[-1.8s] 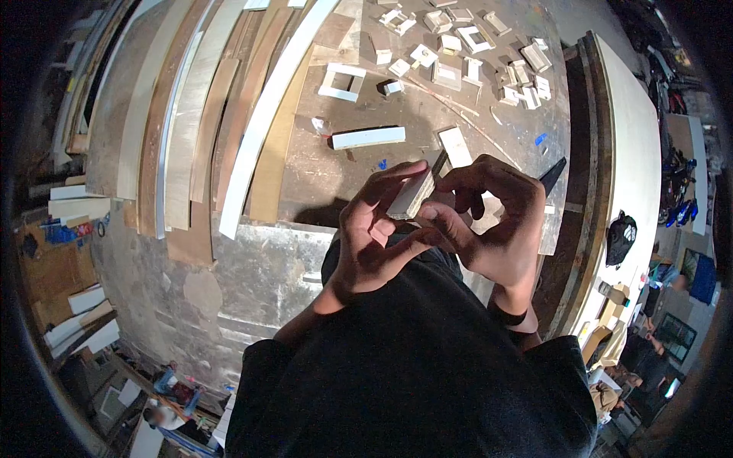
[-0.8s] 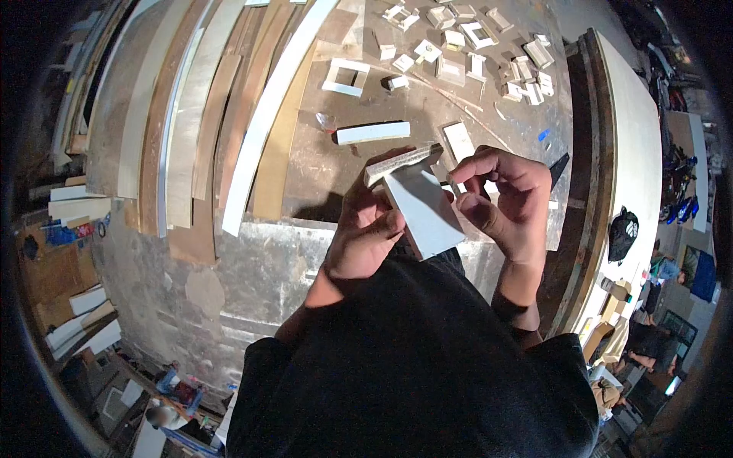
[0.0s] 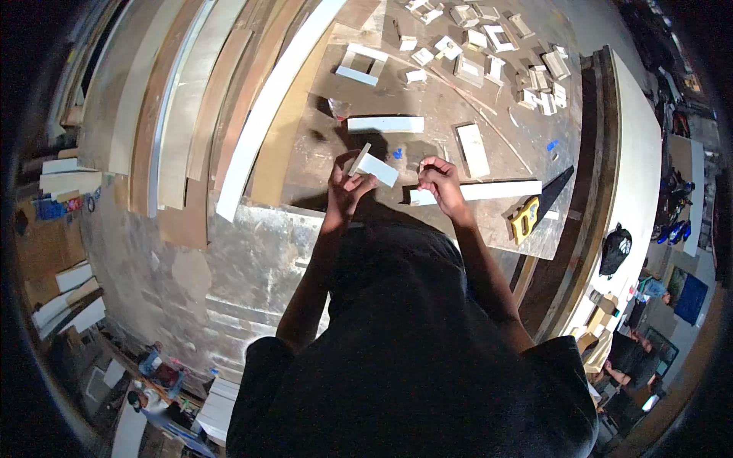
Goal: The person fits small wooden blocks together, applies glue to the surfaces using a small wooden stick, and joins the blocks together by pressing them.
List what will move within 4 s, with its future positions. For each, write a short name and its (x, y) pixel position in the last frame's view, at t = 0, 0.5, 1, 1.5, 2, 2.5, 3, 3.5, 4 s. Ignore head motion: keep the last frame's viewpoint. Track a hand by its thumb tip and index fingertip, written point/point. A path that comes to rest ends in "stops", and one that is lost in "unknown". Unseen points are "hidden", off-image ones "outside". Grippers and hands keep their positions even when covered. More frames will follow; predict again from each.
tiny thin wooden piece: hidden hidden hidden hidden hidden hidden (332, 142) (390, 127) (414, 134)
flat wooden glue stick: (340, 111) (340, 111) (340, 111) (340, 111) (340, 111) (342, 108) (408, 126) (464, 170) (481, 171)
left hand: (373, 178)/(358, 153) (380, 173)/(370, 150) (386, 176)/(376, 155) (369, 176)/(358, 163) (333, 177)/(333, 178) (317, 162)/(318, 162) (315, 138)/(316, 135) (367, 124)/(370, 112) (390, 136)/(390, 124)
right hand: (423, 173)/(421, 164) (405, 167)/(402, 166) (406, 170)/(403, 167) (395, 180)/(390, 175) (351, 119)/(359, 101) (355, 104)/(355, 97) (447, 130)/(442, 133) (513, 181)/(512, 189) (519, 190)/(512, 163)

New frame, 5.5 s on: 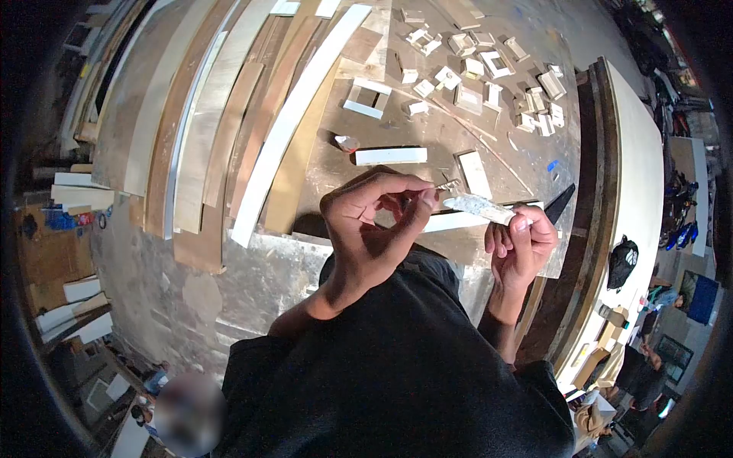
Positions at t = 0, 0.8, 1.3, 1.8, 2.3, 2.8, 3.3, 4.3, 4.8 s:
right hand: (521, 220)/(514, 210) (523, 237)/(520, 222) (493, 236)/(512, 223) (493, 233)/(509, 222) (498, 235)/(511, 224) (502, 233)/(519, 222) (502, 231)/(516, 219) (502, 233)/(494, 217) (501, 225)/(489, 210)

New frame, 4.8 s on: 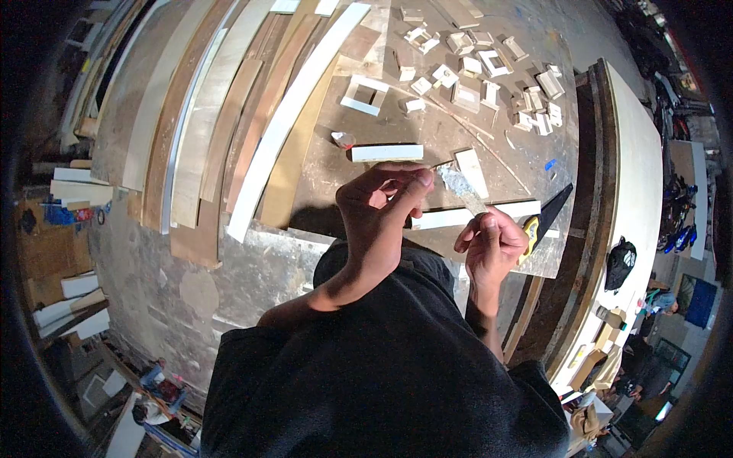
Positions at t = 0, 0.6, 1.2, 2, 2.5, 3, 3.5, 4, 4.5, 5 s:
tiny thin wooden piece: (442, 167) (442, 166) (438, 166) (293, 187) (315, 192) (387, 191) (400, 205) stops
flat wooden glue stick: (463, 191) (462, 192) (462, 192) (359, 141) (343, 138) stops
left hand: (424, 176)/(424, 170) (423, 176)/(425, 172) (417, 177)/(420, 174) (283, 198)/(286, 194) (302, 200)/(304, 195) (370, 188)/(373, 192) (391, 198)/(395, 205) (390, 203)/(400, 214) (390, 203)/(401, 210) (382, 205)/(391, 206)
right hand: (493, 217)/(482, 203) (492, 217)/(480, 205) (490, 219)/(482, 205) (380, 140)/(377, 136) (355, 133)/(361, 130) (396, 197)/(386, 183) (406, 213)/(395, 192) (408, 214)/(399, 198) (409, 219)/(407, 210) (408, 214)/(408, 208)

